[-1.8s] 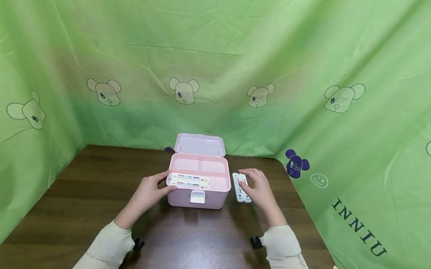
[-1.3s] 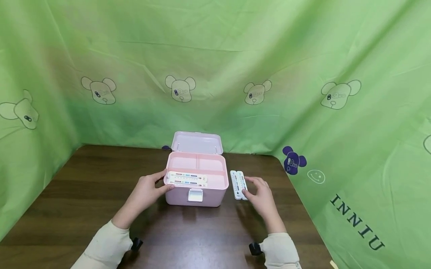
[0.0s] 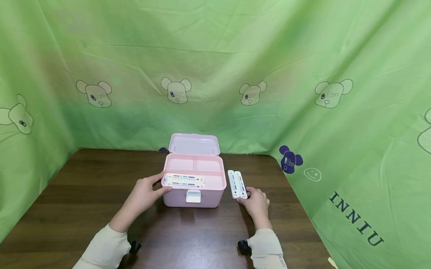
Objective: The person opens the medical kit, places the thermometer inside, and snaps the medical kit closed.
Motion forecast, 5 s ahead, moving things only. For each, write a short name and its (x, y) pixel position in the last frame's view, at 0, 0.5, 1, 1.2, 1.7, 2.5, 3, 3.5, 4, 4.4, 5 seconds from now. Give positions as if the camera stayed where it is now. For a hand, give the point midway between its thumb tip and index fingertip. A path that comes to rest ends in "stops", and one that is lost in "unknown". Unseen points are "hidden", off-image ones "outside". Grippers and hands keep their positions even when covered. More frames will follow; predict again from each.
thermometer in white case: (240, 185) (241, 183) (241, 183) (242, 184) (243, 178) (244, 165) (236, 162) (225, 162) (215, 167) (208, 175) (209, 179)
right hand: (254, 194) (252, 194) (255, 193) (258, 193) (261, 187) (264, 173) (257, 169) (248, 166) (239, 168) (232, 172) (229, 178)

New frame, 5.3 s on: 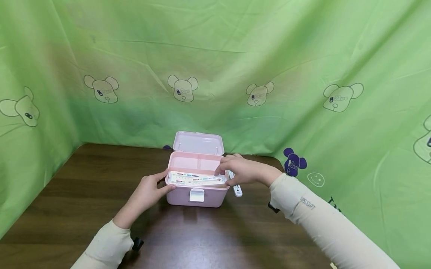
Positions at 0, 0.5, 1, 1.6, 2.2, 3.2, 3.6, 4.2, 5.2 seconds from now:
thermometer in white case: (205, 180) (200, 180) (194, 180) (187, 178) stops
right hand: (232, 181) (228, 180) (221, 181) (213, 181) (212, 179) (213, 176) (224, 167) (242, 166) (252, 187)

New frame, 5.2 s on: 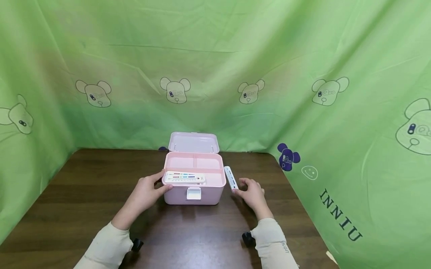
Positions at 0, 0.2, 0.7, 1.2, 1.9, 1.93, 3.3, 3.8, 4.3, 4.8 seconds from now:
thermometer in white case: (231, 179) (232, 179) (231, 178) (234, 179) (243, 173) (244, 172) (233, 170) (225, 173) stops
right hand: (248, 184) (247, 186) (246, 188) (250, 189) (266, 179) (266, 178) (257, 165) (249, 167) (246, 167) (245, 166)

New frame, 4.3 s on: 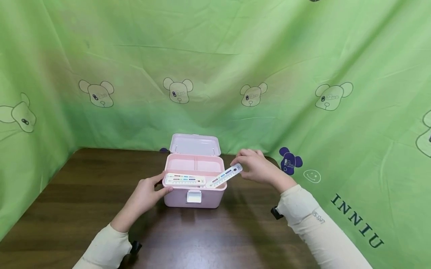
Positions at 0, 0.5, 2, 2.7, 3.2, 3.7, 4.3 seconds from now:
thermometer in white case: (224, 176) (224, 175) (199, 180) (187, 184) stops
left hand: (181, 179) (181, 179) (182, 178) (181, 178) (181, 178) (181, 177) (177, 168)
right hand: (248, 170) (246, 169) (225, 178) (216, 183) (213, 183) (214, 182) (223, 172)

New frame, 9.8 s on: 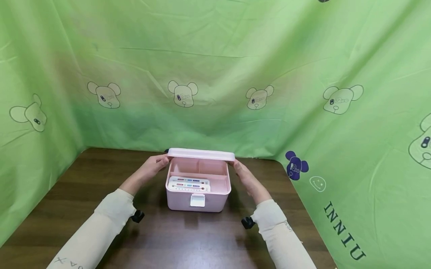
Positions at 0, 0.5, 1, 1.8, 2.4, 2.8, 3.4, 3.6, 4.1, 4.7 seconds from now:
left hand: (184, 156) (182, 154) (182, 155) (181, 161) (181, 169) (182, 173) (182, 175) stops
right hand: (242, 159) (240, 158) (243, 161) (243, 166) (241, 174) (239, 178) (238, 180) stops

